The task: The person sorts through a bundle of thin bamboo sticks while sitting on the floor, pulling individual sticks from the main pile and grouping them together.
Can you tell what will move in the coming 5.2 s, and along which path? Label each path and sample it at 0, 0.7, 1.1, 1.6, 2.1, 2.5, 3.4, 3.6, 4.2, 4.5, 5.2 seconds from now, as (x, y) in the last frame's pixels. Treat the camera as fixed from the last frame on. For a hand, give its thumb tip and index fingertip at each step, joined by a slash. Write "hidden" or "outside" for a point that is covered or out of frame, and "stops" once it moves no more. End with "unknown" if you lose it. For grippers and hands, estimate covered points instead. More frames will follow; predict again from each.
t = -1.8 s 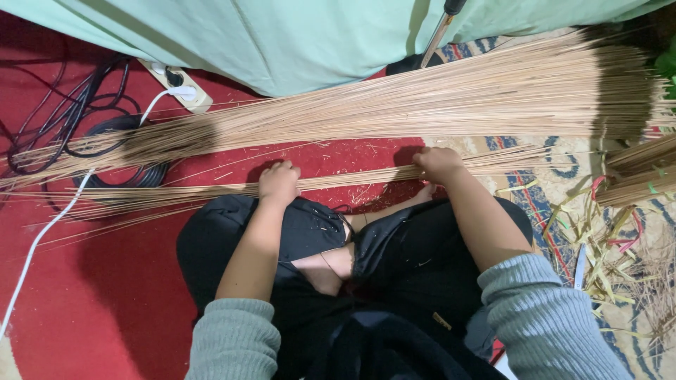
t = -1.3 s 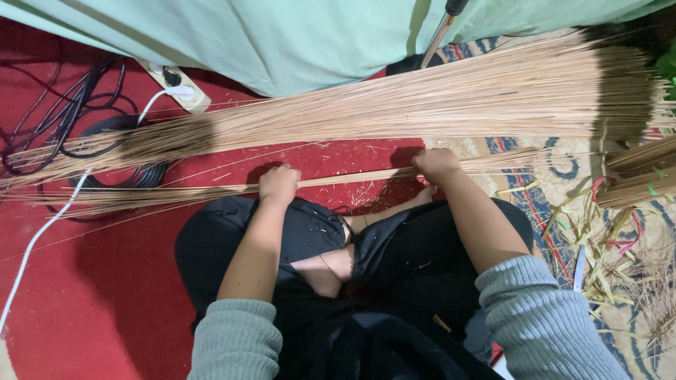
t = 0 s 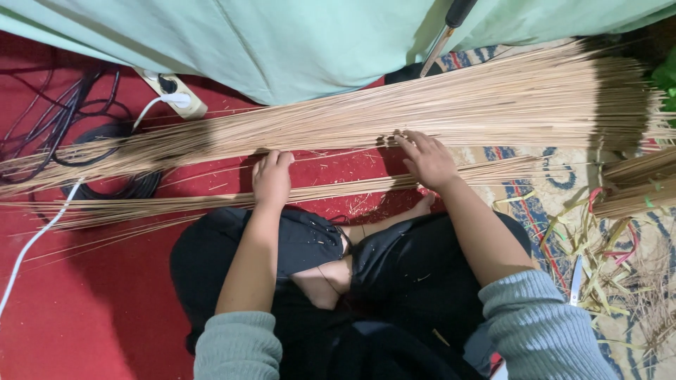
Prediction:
single thin bamboo stick: (336, 154) (325, 166) (322, 153) (327, 173) (327, 175) (324, 178) (329, 179) stops
left hand: (287, 170)/(289, 161) (293, 182)/(292, 170) (250, 172)/(244, 169) (294, 183)/(297, 178) (297, 184)/(274, 195) (300, 185)/(300, 180) (307, 184)/(310, 178) (310, 184)/(311, 180) (311, 184)/(310, 181) (310, 184)/(306, 184) (307, 184)/(303, 187)
right hand: (405, 162)/(396, 138) (383, 160)/(375, 156) (424, 147)/(425, 145) (397, 169)/(396, 165) (443, 166)/(440, 161) (390, 178)/(383, 174) (391, 179)/(388, 171) (416, 183)/(412, 181) (387, 174)/(382, 170) stops

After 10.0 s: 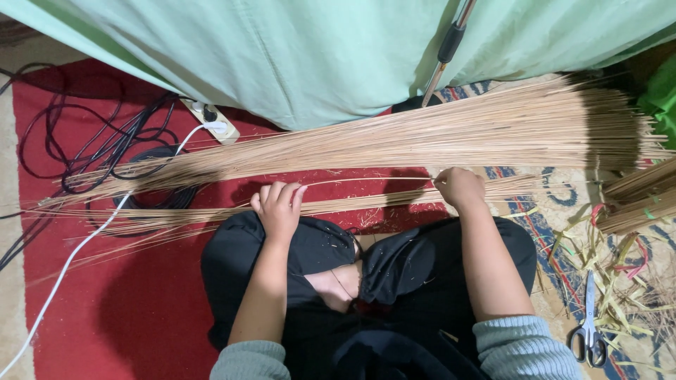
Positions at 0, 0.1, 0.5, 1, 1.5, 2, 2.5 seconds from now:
left hand: (305, 188)/(298, 187) (301, 185)/(294, 185) (295, 183)/(293, 181) (322, 197)/(321, 193) (317, 193)/(317, 190) (313, 190)/(313, 187) (329, 202)/(328, 199)
right hand: (436, 186)/(436, 183) (433, 182)/(436, 176) (427, 170)/(425, 167) (402, 182)/(400, 180) (401, 187)/(402, 182) (406, 183)/(407, 178) (376, 207)/(369, 201)

